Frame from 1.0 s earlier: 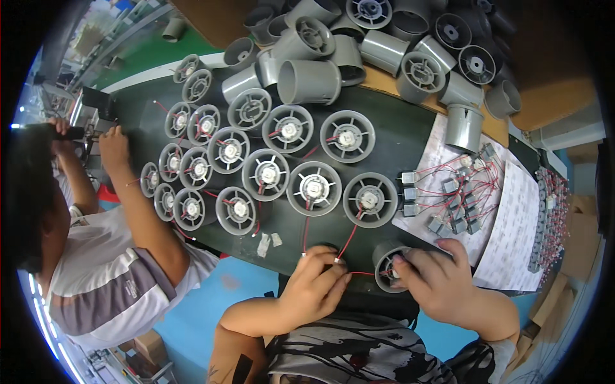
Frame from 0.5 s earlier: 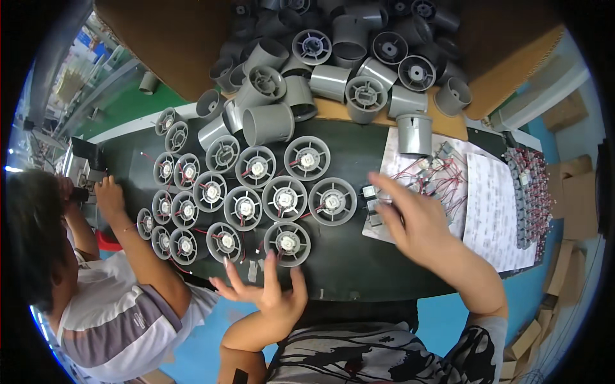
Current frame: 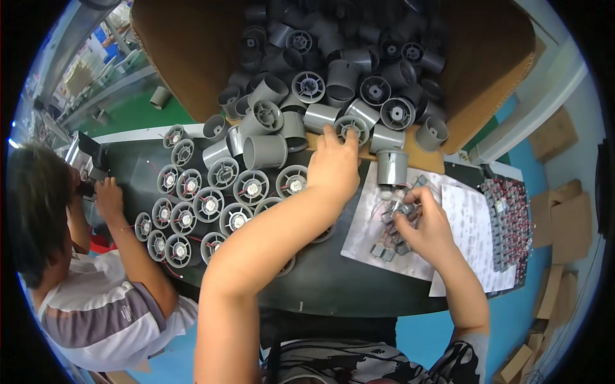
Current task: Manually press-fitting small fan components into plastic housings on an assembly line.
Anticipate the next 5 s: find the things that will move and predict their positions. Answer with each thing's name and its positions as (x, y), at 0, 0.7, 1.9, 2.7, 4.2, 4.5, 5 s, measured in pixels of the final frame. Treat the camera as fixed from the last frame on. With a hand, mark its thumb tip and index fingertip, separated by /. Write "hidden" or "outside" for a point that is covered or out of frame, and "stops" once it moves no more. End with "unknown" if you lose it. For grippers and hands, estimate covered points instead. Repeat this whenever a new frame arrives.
gray spoked plastic housing: (284, 263) (284, 263) (284, 263) (284, 263) (284, 263) (274, 262) (219, 247)
gray spoked plastic housing: (351, 132) (353, 283) (363, 273) (361, 267) (341, 257) (311, 252) (247, 249)
small motor with red wires: (407, 208) (458, 219) (366, 276) hidden (341, 257) hidden hidden
gray housing with wired motor: (322, 230) (322, 230) (322, 230) (322, 230) (322, 230) (304, 207) (238, 213)
gray housing with wired motor: (269, 209) (269, 209) (269, 209) (269, 209) (269, 209) (264, 221) (209, 211)
gray housing with wired motor: (236, 221) (236, 221) (236, 221) (236, 221) (236, 221) (236, 221) (185, 213)
gray housing with wired motor: (213, 249) (213, 249) (213, 249) (213, 249) (213, 249) (211, 253) (184, 243)
gray housing with wired motor: (209, 204) (209, 204) (209, 204) (209, 204) (209, 204) (209, 204) (189, 185)
left hand: (350, 165)/(345, 136) (349, 309)/(343, 293) (345, 306)/(343, 264) (345, 292)/(345, 279) (300, 285)/(224, 265) (273, 276)/(196, 260) (214, 246)/(162, 247)
right hand: (399, 217)/(406, 201) (472, 199)/(471, 173) (373, 283)/(371, 275) (369, 288)/(363, 274) (336, 301)/(319, 255) (307, 288)/(279, 240) (244, 270)/(225, 235)

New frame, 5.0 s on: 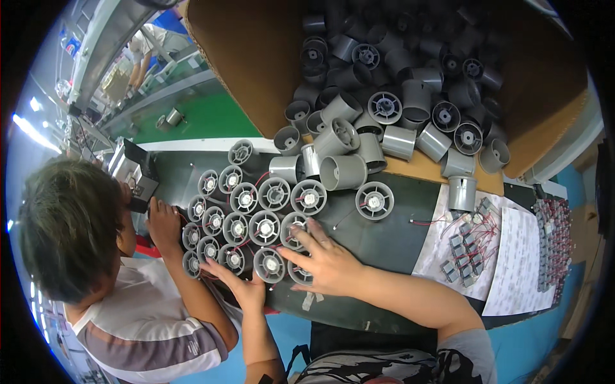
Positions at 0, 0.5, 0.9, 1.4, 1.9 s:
gray spoked plastic housing: (270, 265) (247, 263) (240, 259) stops
gray spoked plastic housing: (303, 269) (275, 253) stops
gray spoked plastic housing: (343, 172) (343, 172) (342, 176) (360, 287) (379, 298)
gray housing with wired motor: (296, 230) (266, 219) stops
gray housing with wired motor: (264, 228) (237, 223) (233, 226) stops
gray housing with wired motor: (236, 228) (216, 210) stops
gray housing with wired motor: (232, 258) (214, 247) stops
gray housing with wired motor: (244, 198) (237, 176) stops
left hand: (262, 262)/(204, 260) (245, 286)/(204, 277) (263, 294)/(218, 293) (367, 303)/(335, 279) (389, 311)/(353, 273)
right hand: (296, 291)/(280, 253) (270, 279)/(259, 241) (316, 189)/(337, 162) (372, 304)/(363, 296) (455, 217)/(457, 214)

